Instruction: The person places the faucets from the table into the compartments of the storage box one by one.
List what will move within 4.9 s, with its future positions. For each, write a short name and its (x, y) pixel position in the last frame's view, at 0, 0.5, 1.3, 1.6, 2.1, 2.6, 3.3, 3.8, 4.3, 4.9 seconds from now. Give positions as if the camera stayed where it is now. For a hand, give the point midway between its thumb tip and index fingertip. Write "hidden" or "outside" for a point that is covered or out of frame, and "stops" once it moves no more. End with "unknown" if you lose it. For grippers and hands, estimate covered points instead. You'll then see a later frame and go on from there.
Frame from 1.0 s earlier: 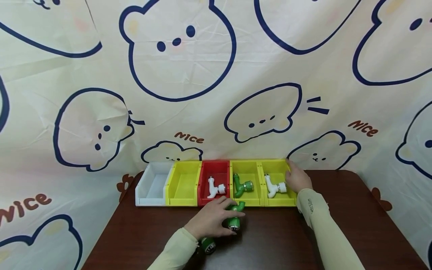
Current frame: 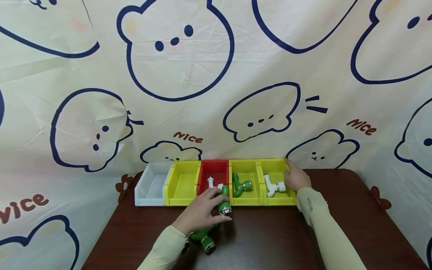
green plastic faucet: (223, 202) (213, 192) (198, 182) (198, 185) (198, 186) (198, 185) (196, 184) (195, 183) (192, 180) (189, 177)
left hand: (226, 211) (217, 197) (203, 184) (199, 180) (197, 184) (199, 187) (197, 186) (197, 185) (195, 181) (191, 176)

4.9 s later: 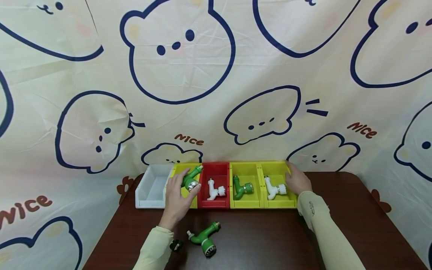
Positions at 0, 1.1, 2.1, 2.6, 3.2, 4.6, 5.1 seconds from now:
left hand: (192, 177) (189, 179) (186, 178) (186, 178) (186, 179) (183, 186) (183, 187)

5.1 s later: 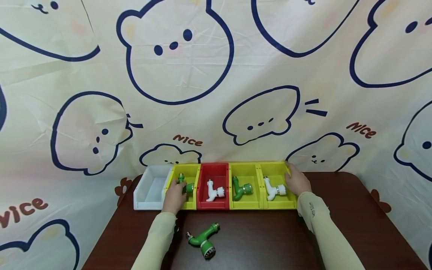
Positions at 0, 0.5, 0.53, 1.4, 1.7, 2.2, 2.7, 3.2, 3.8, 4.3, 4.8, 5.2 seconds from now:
left hand: (182, 189) (182, 189) (182, 189) (182, 193) (182, 195) (182, 195) (182, 196) (183, 191) (184, 190) (191, 191) (204, 227) (204, 245)

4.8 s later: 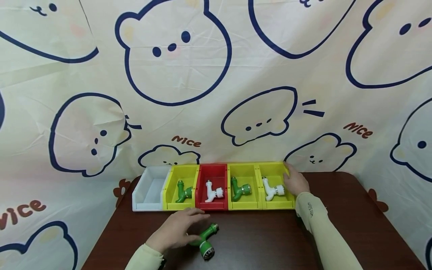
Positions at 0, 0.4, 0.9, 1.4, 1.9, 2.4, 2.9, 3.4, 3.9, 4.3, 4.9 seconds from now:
green plastic faucet: (204, 240) (203, 241) (204, 242) (205, 236) (199, 213) (184, 195) (169, 181) (157, 180) (152, 183) (150, 184) (148, 186)
left hand: (203, 228) (203, 245) (202, 247) (204, 242) (199, 217) (184, 197) (167, 184) (157, 182) (150, 184) (149, 185) (146, 189)

